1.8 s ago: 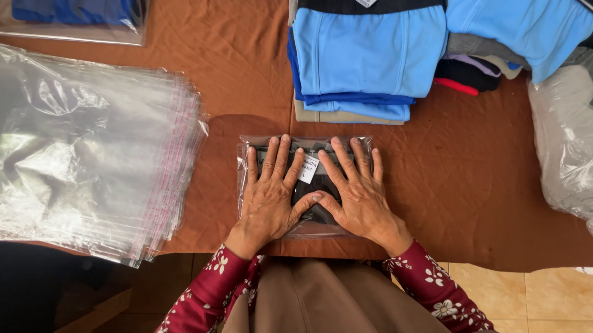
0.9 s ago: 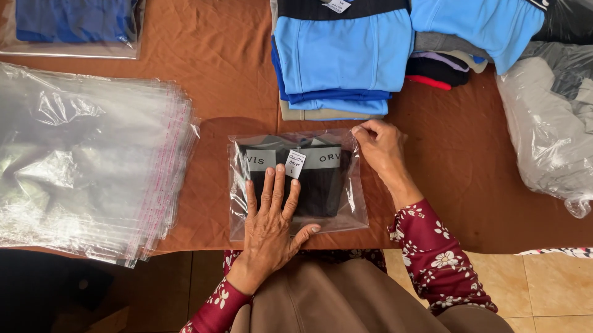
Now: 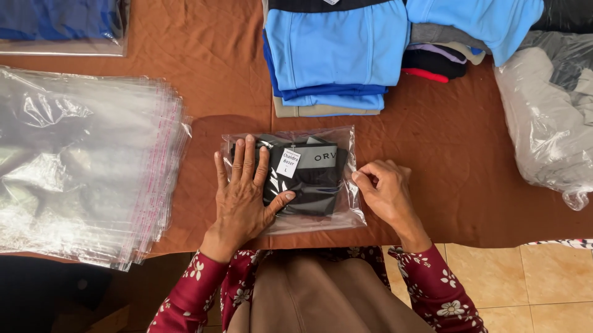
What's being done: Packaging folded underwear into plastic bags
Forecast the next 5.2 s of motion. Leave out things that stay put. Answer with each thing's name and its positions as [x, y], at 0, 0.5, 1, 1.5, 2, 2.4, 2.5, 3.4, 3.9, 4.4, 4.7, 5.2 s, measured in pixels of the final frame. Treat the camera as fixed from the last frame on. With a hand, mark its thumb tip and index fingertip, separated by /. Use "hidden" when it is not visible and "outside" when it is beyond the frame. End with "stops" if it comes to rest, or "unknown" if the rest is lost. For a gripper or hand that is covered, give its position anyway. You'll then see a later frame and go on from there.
black boxer briefs in clear bag: [293, 180] [290, 179] [287, 180] [283, 183] [286, 181] [291, 181] [290, 182] [285, 185] stops
left hand: [294, 197]/[263, 148] [285, 177]/[255, 133] [286, 184]/[261, 142] [273, 173]/[246, 132] [279, 171]/[258, 132] [289, 194]/[262, 147] [288, 195]/[262, 148] [284, 215]/[257, 171] [300, 198]/[272, 150] [300, 195]/[273, 149] [298, 201]/[269, 149] [285, 208]/[256, 162]
right hand: [354, 175]/[358, 176] [306, 179]/[309, 142] [296, 189]/[302, 148] [302, 198]/[304, 152] [294, 213]/[292, 168] [308, 184]/[311, 141] [308, 184]/[312, 142] [324, 225]/[327, 183] [306, 192]/[306, 150] [301, 189]/[301, 148] [303, 191]/[305, 150] [307, 204]/[311, 162]

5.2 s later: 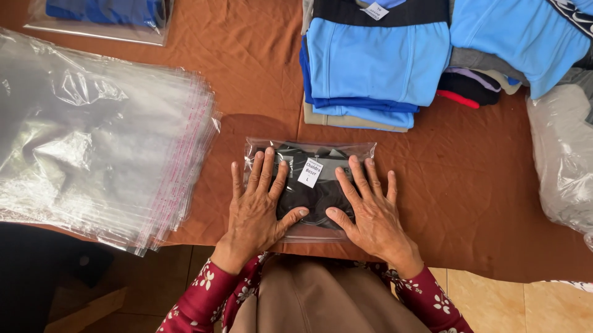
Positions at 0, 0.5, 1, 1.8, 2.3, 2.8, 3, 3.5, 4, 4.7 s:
black boxer briefs in clear bag: [309, 190] [314, 189] [316, 191] [315, 191] [316, 191] [311, 192] [313, 192] [272, 182] [143, 41] outside
left hand: [308, 212]/[283, 162] [293, 230]/[268, 183] [285, 241]/[254, 195] [253, 213]/[244, 213] [252, 212]/[249, 215] [253, 211]/[244, 200] [252, 214]/[250, 208] [204, 200]/[207, 189] [62, 63]/[63, 56] outside
right hand: [329, 211]/[338, 169] [352, 235]/[357, 194] [362, 243]/[365, 204] [371, 202]/[378, 204] [377, 197]/[379, 187] [372, 202]/[370, 196] [372, 205]/[370, 198] [339, 185]/[333, 177] [214, 46]/[210, 34] outside

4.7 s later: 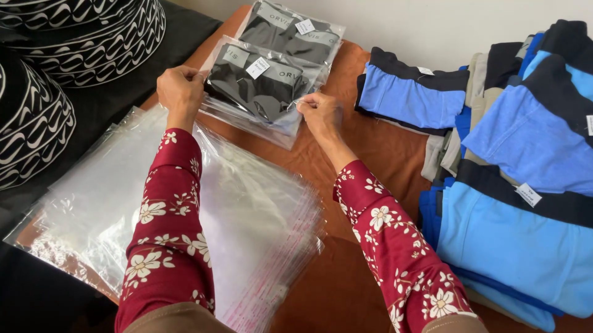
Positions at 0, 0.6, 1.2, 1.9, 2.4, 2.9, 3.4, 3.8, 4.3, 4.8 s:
black boxer briefs in clear bag: [258, 83] [262, 86] [251, 117] stops
single empty clear plastic bag: hidden hidden hidden hidden hidden [170, 231] [203, 289] outside outside outside
left hand: [201, 80]/[197, 75] [276, 75]/[256, 56] [274, 134]/[263, 117] [230, 278]/[213, 269] [236, 273]/[223, 269] [254, 282]/[236, 271] [263, 288]/[258, 288] outside outside outside
right hand: [301, 106]/[303, 99] [282, 98]/[293, 74] [302, 193]/[299, 176] outside outside outside outside outside outside outside

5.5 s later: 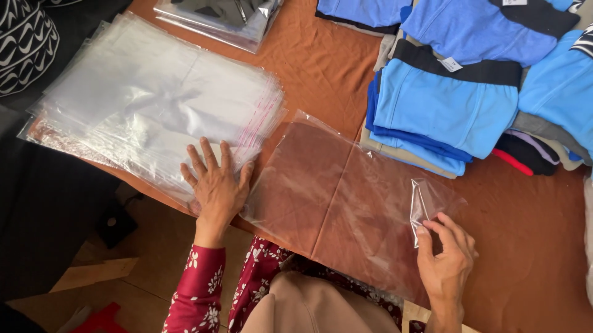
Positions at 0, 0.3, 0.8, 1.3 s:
stack of clear plastic bags: [159, 111] [161, 108] [148, 105] [143, 102]
left hand: [250, 164]/[222, 143] [246, 162]/[220, 141] [233, 158]/[207, 137] [228, 152]/[203, 134]

